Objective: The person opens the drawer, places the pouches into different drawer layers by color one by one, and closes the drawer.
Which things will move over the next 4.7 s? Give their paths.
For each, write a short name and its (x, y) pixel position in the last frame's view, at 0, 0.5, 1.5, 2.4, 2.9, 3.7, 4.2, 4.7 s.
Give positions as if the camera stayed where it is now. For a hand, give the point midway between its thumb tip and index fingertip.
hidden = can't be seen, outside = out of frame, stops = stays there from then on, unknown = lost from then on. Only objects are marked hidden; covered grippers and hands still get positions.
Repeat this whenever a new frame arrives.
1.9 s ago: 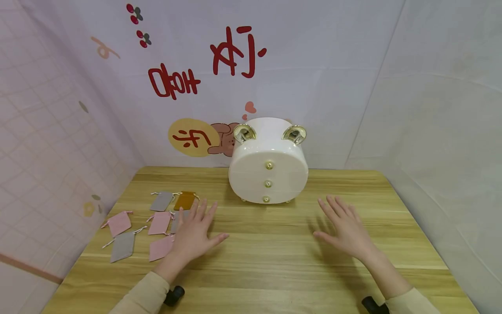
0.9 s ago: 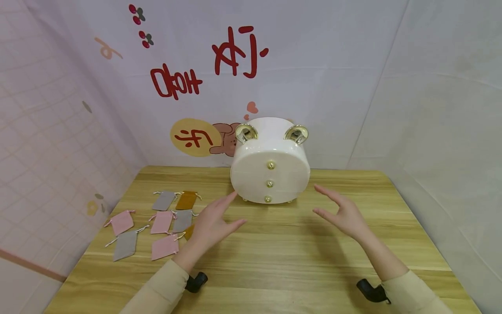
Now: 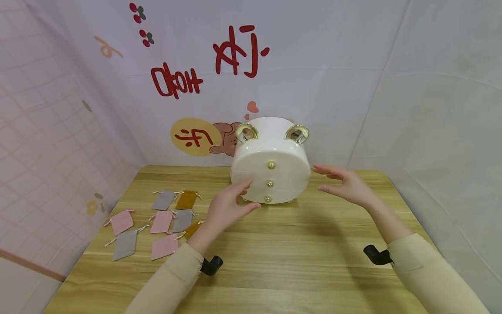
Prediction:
left hand: (257, 193) (263, 181) (273, 168) (275, 166) (275, 165) (276, 165) (276, 166) (276, 175)
right hand: (318, 178) (317, 166) (311, 156) (307, 153) (306, 152) (303, 148) stops

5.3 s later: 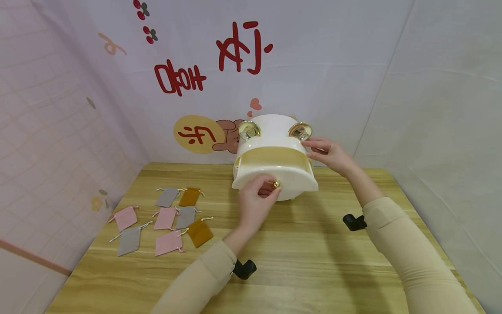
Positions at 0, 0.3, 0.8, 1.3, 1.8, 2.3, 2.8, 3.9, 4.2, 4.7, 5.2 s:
white drawer with gold knob: (275, 174) (276, 176) (275, 182) (275, 185) stops
left hand: (280, 186) (280, 191) (281, 202) (280, 209) (277, 212) (263, 213) (246, 219) (196, 218) (195, 220) (197, 224) (198, 225)

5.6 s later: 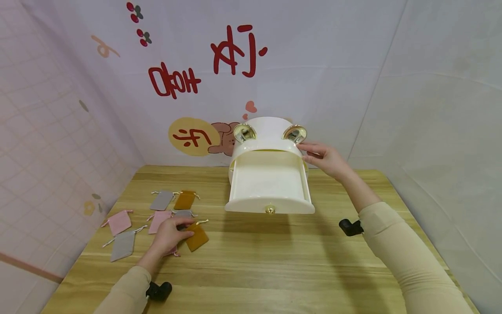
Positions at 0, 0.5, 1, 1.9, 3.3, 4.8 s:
mustard drawstring pouch: (197, 237) (196, 237) (194, 232) (196, 208) (241, 165) (256, 187)
left hand: (193, 229) (194, 227) (191, 220) (190, 197) (241, 151) (251, 162)

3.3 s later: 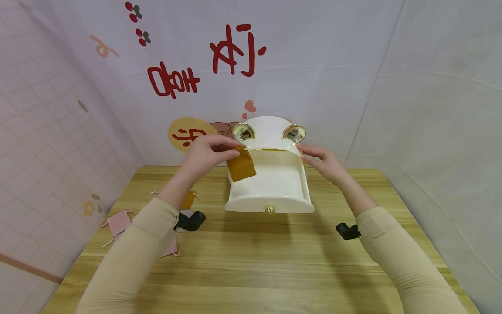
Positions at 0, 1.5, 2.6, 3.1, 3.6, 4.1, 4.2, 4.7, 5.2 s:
mustard drawstring pouch: (241, 164) (256, 186) stops
left hand: (240, 150) (251, 161) (210, 160) (201, 165) (193, 175) (192, 186) (192, 187) (189, 191) (188, 193)

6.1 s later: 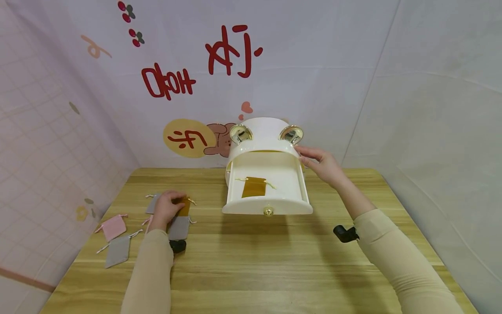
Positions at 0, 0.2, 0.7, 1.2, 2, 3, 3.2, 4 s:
mustard drawstring pouch: (183, 207) (182, 209) (182, 207) (189, 203) (201, 187) (223, 177) (231, 174) (273, 169)
left hand: (183, 200) (183, 201) (183, 197) (185, 192) (199, 175) (223, 160) (233, 158) (277, 153)

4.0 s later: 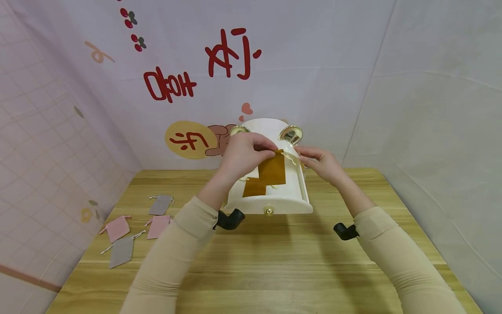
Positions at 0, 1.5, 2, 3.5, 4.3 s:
mustard drawstring pouch: (272, 168) (278, 187) stops
left hand: (276, 152) (275, 173) (264, 196) (268, 223) (272, 215)

